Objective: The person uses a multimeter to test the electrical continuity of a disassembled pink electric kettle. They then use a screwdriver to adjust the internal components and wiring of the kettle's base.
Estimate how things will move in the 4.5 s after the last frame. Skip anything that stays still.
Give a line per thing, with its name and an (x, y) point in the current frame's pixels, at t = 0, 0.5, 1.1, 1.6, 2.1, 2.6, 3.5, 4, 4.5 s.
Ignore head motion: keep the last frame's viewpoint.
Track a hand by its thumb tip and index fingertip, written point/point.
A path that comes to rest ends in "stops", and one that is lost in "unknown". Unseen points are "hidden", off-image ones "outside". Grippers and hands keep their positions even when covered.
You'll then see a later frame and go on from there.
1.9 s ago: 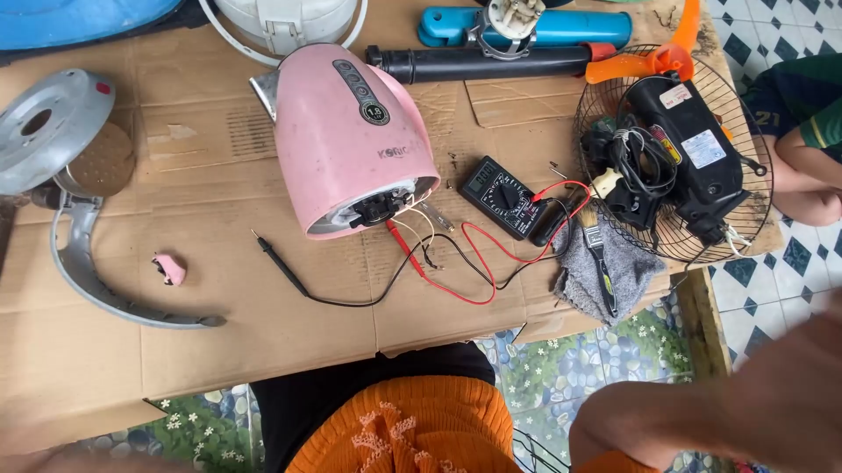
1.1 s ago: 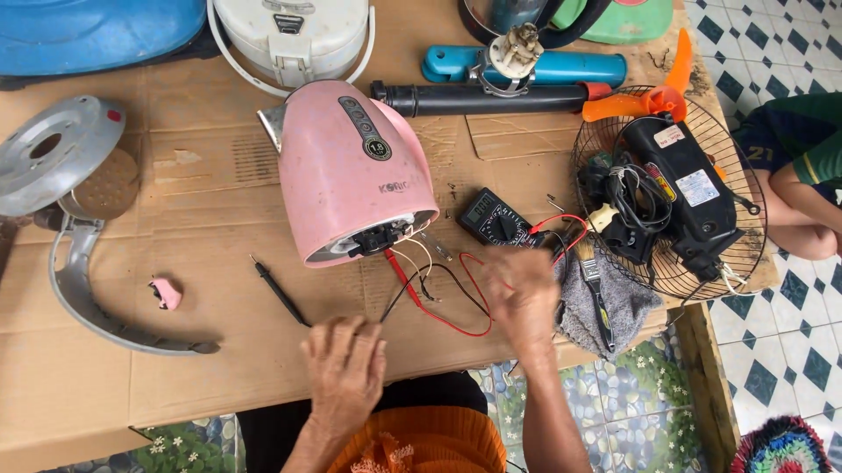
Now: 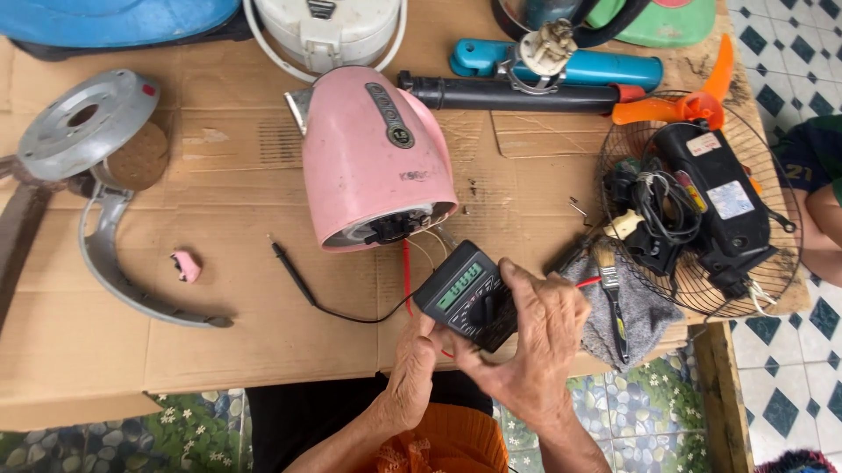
black digital multimeter: (467, 297) (373, 321) (343, 315) (354, 324) (356, 329) (356, 332) (373, 328) (379, 328) (394, 327)
left hand: (422, 343)/(461, 297) (331, 318)/(414, 270) (305, 313)/(399, 270) (317, 321)/(393, 274) (318, 325)/(393, 279) (320, 331)/(404, 289) (329, 318)/(409, 281) (335, 320)/(408, 280) (352, 316)/(437, 289)
right hand: (450, 325)/(509, 264) (387, 357)/(430, 286) (374, 335)/(388, 315) (403, 351)/(383, 331) (408, 348)/(382, 331) (404, 347)/(386, 336) (424, 344)/(430, 332) (440, 337)/(444, 331) (419, 357)/(444, 327)

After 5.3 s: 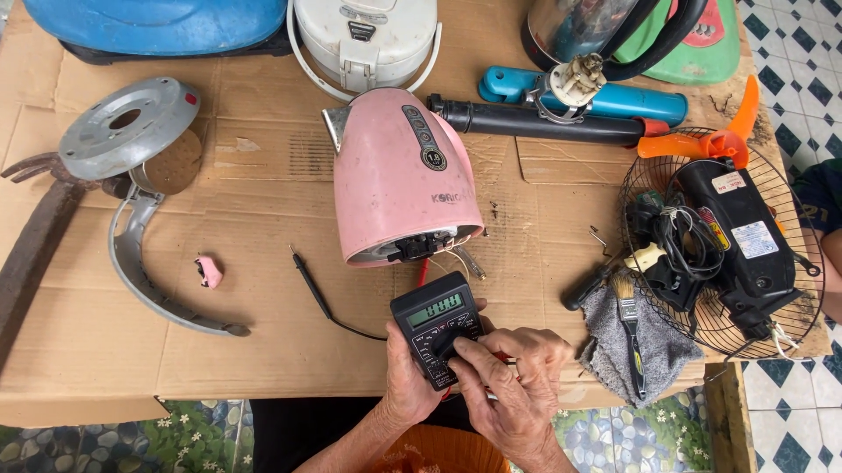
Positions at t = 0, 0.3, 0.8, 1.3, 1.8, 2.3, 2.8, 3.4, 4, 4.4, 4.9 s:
black digital multimeter: (441, 330) (439, 331) (444, 330) (442, 330) (442, 338) (437, 339) (445, 340) (458, 336) (543, 277) (542, 261) (543, 264)
left hand: (386, 319)/(462, 296) (383, 317)/(472, 301) (388, 320)/(466, 303) (384, 319)/(464, 300) (389, 325)/(459, 306) (385, 331)/(454, 308) (394, 335)/(459, 313) (408, 331)/(459, 316) (459, 365)/(476, 311) (453, 395)/(470, 353) (335, 335)/(309, 304)
right hand: (454, 361)/(460, 345) (452, 366)/(498, 326) (425, 379)/(492, 315) (424, 382)/(485, 322) (445, 366)/(451, 345) (439, 364)/(449, 347) (421, 387)/(476, 324) (442, 375)/(493, 331) (518, 303)/(574, 269) (520, 283)/(569, 253) (551, 292)/(576, 275)

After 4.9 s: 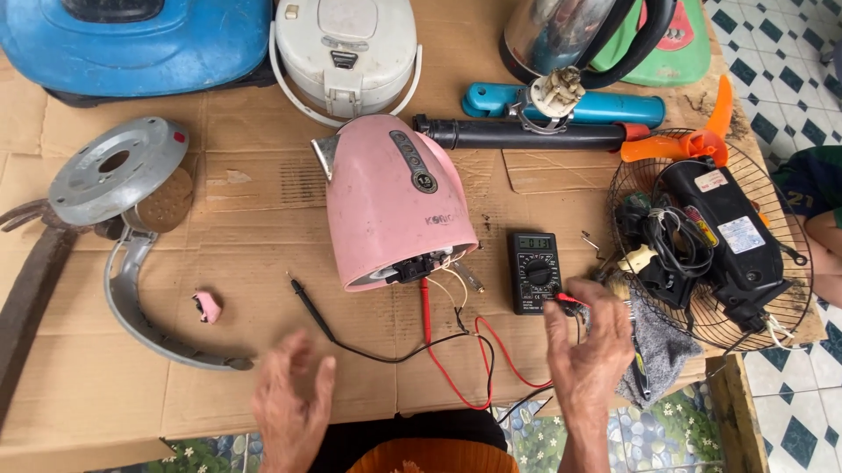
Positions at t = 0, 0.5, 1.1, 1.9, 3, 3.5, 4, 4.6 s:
black test probe: (311, 307) (302, 301) (327, 328) (412, 319) (415, 315) (401, 313) (399, 315) (391, 312)
red test probe: (425, 307) (418, 298) (432, 327) (447, 292) (442, 290) (431, 291) (418, 297) (406, 298)
left hand: (332, 361)/(304, 331) (330, 309)/(299, 322) (337, 346)/(328, 348) (414, 341)/(408, 324) (414, 339)/(410, 322) (402, 337)/(395, 319) (397, 340)/(395, 321) (393, 337)/(388, 319)
right hand: (545, 303)/(567, 285) (425, 314)/(437, 291) (442, 335)/(446, 326) (459, 304)/(462, 291) (453, 307)/(453, 293) (442, 309)/(446, 294) (431, 312)/(430, 297) (421, 315)/(422, 299)

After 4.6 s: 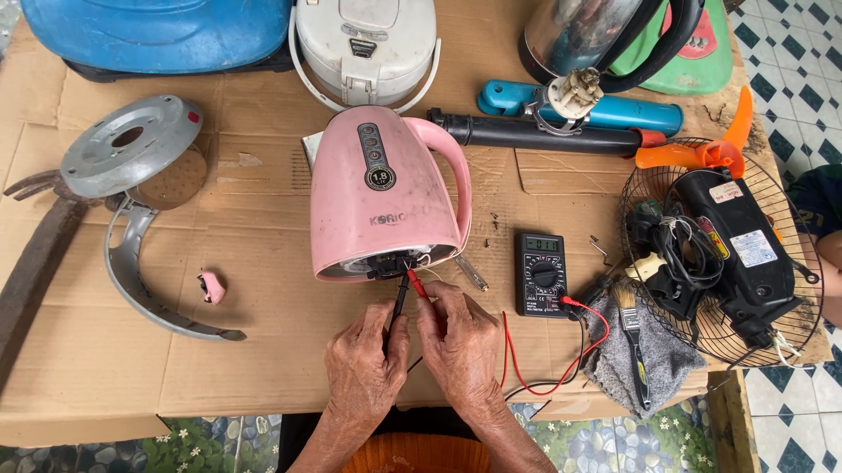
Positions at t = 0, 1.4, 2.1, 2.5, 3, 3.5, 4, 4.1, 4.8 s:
black test probe: (399, 300) (428, 291) (426, 293) (430, 296) (429, 295) (413, 306) (393, 320) (376, 324) (338, 286)
red test probe: (417, 284) (453, 282) (455, 283) (457, 282) (457, 282) (454, 285) (489, 283) (514, 265) (495, 230)
left hand: (398, 326)/(394, 307) (424, 316)/(421, 302) (422, 317)/(420, 303) (427, 318)/(423, 304) (426, 317)/(422, 302) (411, 328)/(410, 314) (392, 339)/(388, 328) (385, 335)/(378, 326) (354, 302)/(355, 291)
right hand: (427, 306)/(429, 290) (462, 304)/(462, 292) (461, 304)/(463, 289) (463, 303)/(464, 290) (465, 303)/(467, 289) (462, 306)/(464, 291) (495, 297)/(496, 288) (495, 276)/(509, 256) (469, 229)/(474, 218)

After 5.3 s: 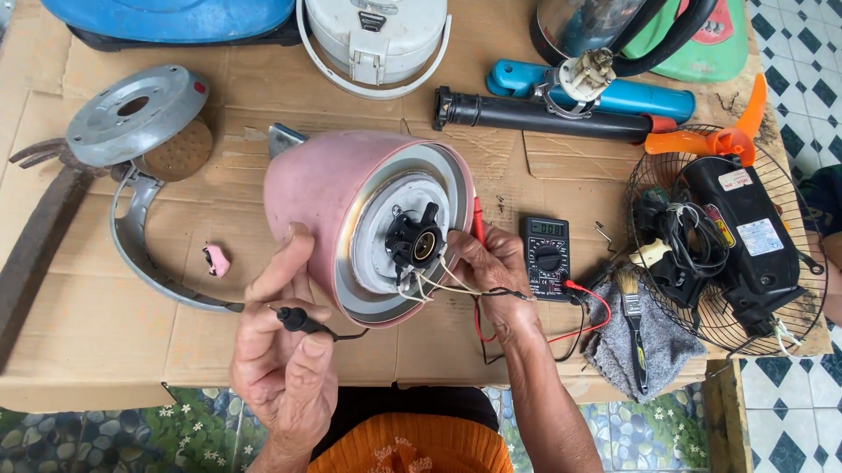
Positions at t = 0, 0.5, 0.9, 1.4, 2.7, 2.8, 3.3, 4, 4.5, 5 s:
black test probe: (299, 321) (320, 299) (350, 275) (324, 283) (267, 294) (288, 307) (342, 310) stops
red test probe: (479, 223) (412, 286) (389, 280) (437, 315) (430, 292) (414, 299) (382, 295) (380, 293) stops
pink electric kettle: (370, 223) (375, 189) (377, 173) (364, 186) stops
left hand: (324, 337)/(322, 317) (331, 326)/(323, 306) (352, 305)/(351, 281) (331, 308)/(336, 291) (286, 316)/(286, 306) (305, 334)/(301, 323) (348, 339)/(342, 331) stops
right hand: (455, 240)/(449, 241) (405, 260)/(405, 254) (394, 255)/(380, 259) (430, 334)/(412, 328) (438, 317)/(426, 289) (424, 322)/(411, 294) (394, 313)/(389, 289) (396, 313)/(385, 286) (388, 313)/(380, 286) (389, 315)/(380, 286)

